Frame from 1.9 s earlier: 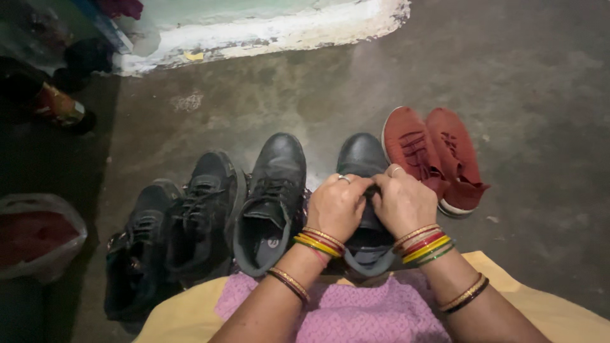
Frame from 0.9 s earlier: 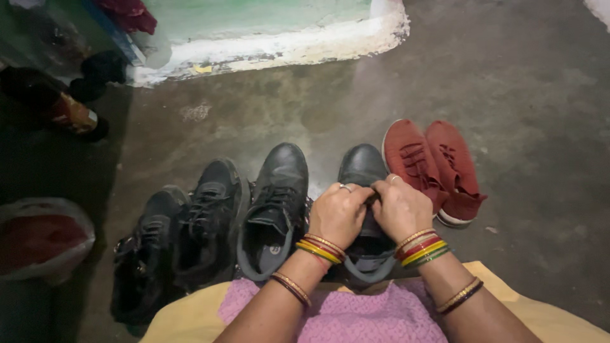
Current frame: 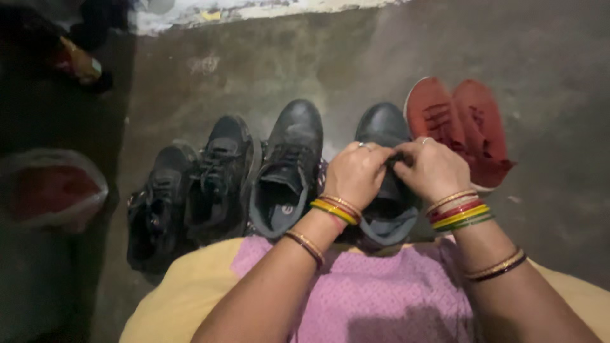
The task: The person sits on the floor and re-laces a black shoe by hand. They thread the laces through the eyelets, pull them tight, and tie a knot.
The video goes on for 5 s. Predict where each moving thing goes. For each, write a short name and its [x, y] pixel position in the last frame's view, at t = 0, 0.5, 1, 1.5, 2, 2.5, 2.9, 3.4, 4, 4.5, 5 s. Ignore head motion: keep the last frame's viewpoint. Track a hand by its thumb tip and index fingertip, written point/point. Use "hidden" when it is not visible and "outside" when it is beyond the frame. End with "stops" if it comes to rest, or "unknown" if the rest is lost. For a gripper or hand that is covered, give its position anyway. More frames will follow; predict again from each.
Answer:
black leather shoe: [385, 179] [387, 175] [385, 176] [385, 174] [389, 178] [386, 177] [386, 177] [391, 171] [390, 174] [390, 176] [396, 188]
black shoelace: [394, 158] [396, 154] [390, 149] [377, 79] [374, 84] [398, 127] [406, 135] [407, 163] [405, 165] [403, 165] [384, 96]
left hand: [383, 164]/[390, 154] [387, 160]/[392, 150] [390, 153]/[390, 144] [387, 97]/[396, 100] [405, 101]/[426, 104] [381, 102]/[393, 81] [385, 85]/[406, 70] [416, 166]/[414, 161] [397, 173]/[387, 175] [399, 172]/[388, 173] [373, 98]/[374, 98]
right hand: [397, 163]/[399, 151] [395, 155]/[396, 149] [394, 155]/[398, 152] [413, 159]/[413, 138] [422, 138]/[424, 122] [413, 154]/[411, 136] [394, 169]/[393, 144] [416, 174]/[417, 164] [419, 173]/[416, 171] [417, 175]/[413, 173] [417, 173]/[411, 172]

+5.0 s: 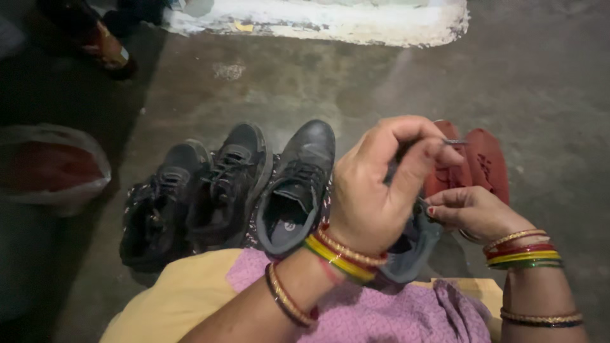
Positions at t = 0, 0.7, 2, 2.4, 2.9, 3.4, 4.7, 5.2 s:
black leather shoe: [408, 224] [397, 190] [401, 204] [412, 203] [417, 207] [409, 212] [406, 208] [409, 207]
black shoelace: [443, 143] [405, 183] [417, 202] [458, 179] [504, 179] [420, 197] [414, 195] [430, 196]
left hand: [434, 143]/[431, 143] [442, 215]/[434, 205] [405, 208]/[405, 207] [420, 202]/[425, 182] [409, 190]/[417, 172] [400, 188]/[393, 172] [397, 191]/[396, 182] [394, 195]/[393, 175]
right hand: [431, 213]/[424, 211] [433, 210]/[423, 206] [426, 210]/[425, 210] [508, 155]/[492, 158] outside [440, 213]/[433, 199] [434, 201]/[431, 196] [449, 193]/[449, 192]

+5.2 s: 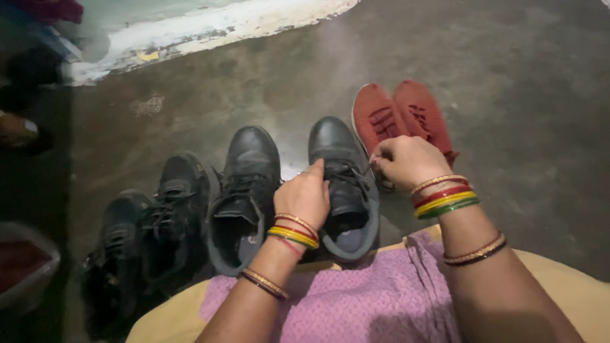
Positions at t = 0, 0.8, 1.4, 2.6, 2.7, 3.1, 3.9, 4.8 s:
black shoelace: [360, 171] [359, 164] [364, 164] [329, 177] [330, 176] [327, 176] [333, 178] [399, 137]
left hand: [326, 182]/[320, 163] [363, 196]/[373, 160] [346, 195]/[354, 192] [321, 186]/[316, 170] [322, 187]/[317, 172] [326, 188]/[318, 175] [333, 199]/[310, 196] [316, 165]/[311, 177]
right hand: [374, 163]/[376, 161] [368, 159]/[367, 158] [377, 153]/[376, 154] [341, 184]/[337, 172] [341, 184]/[337, 172] [337, 183]/[337, 174] [349, 172]/[347, 156] [451, 81]/[446, 58]

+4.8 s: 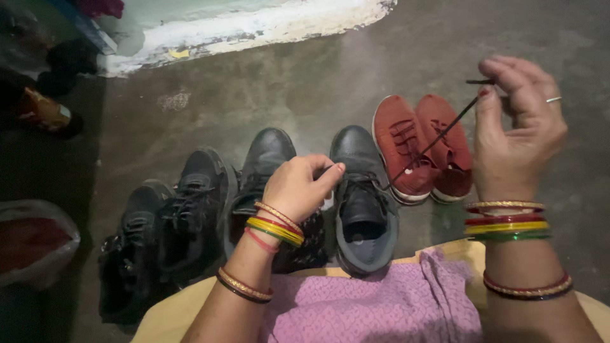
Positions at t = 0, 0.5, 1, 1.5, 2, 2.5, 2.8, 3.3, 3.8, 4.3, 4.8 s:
black leather shoe: [363, 200] [363, 200] [363, 194] [362, 193] [362, 190] stops
black shoelace: [429, 145] [389, 174] [356, 174] [356, 176] [364, 175] [368, 172] [368, 169] [367, 171] [366, 172] [370, 172] [365, 172]
left hand: [342, 166]/[334, 178] [346, 189]/[322, 191] [340, 191]/[326, 190] [344, 194]/[328, 190] [339, 180]/[332, 181] [337, 177]/[340, 167] [343, 180]/[336, 177] [334, 178]/[330, 176] [328, 177]/[326, 175] [350, 184]/[339, 180] [333, 177]/[327, 177]
right hand: [490, 92]/[487, 68] [432, 115]/[420, 105] [377, 195]/[384, 182] [375, 179]/[378, 171] [413, 147]/[402, 133] [397, 158]/[385, 143] [392, 164]/[388, 154] [386, 185]/[390, 184] [391, 184]/[387, 180] [387, 188]/[391, 186] [385, 188]/[387, 181]

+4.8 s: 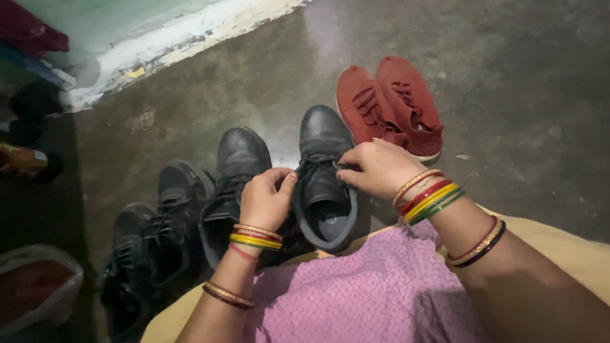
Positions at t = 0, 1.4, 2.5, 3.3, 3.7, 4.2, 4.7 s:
black leather shoe: [326, 179] [316, 179] [318, 180] [310, 173] [316, 179] stops
black shoelace: [322, 161] [319, 163] [316, 170] [354, 112] [340, 156] [404, 87] [341, 162]
left hand: [293, 174]/[290, 174] [295, 193]/[303, 169] [295, 196]/[303, 162] [343, 210]/[341, 174] [334, 203]/[329, 188] [334, 206]/[328, 190] [330, 195]/[325, 191]
right hand: [343, 172]/[345, 165] [341, 145]/[331, 134] [330, 179]/[318, 161] [378, 83]/[367, 52] [355, 110]/[341, 95] [483, 26]/[477, 13] [364, 151]/[358, 149]

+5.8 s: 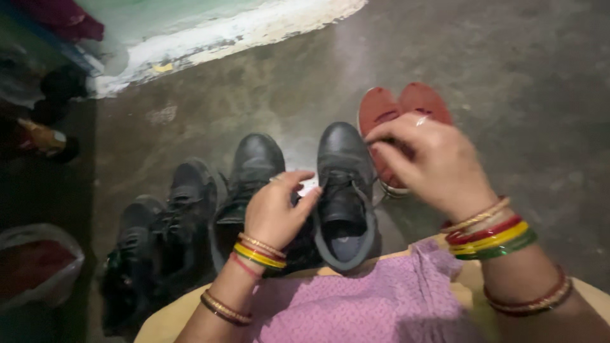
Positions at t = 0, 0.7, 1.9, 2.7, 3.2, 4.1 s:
black shoelace: [343, 179] [410, 140] [377, 172] [368, 185] [387, 148] [327, 187]
left hand: [320, 190]/[311, 176] [314, 201]/[313, 188] [304, 198]/[306, 185] [311, 201]/[308, 190] [308, 200]/[306, 189] [315, 199]/[310, 188]
right hand: [378, 146]/[375, 136] [484, 79]/[483, 71] [430, 107]/[423, 94] [386, 133]/[383, 121] [477, 91]/[471, 89] [335, 194]/[338, 187]

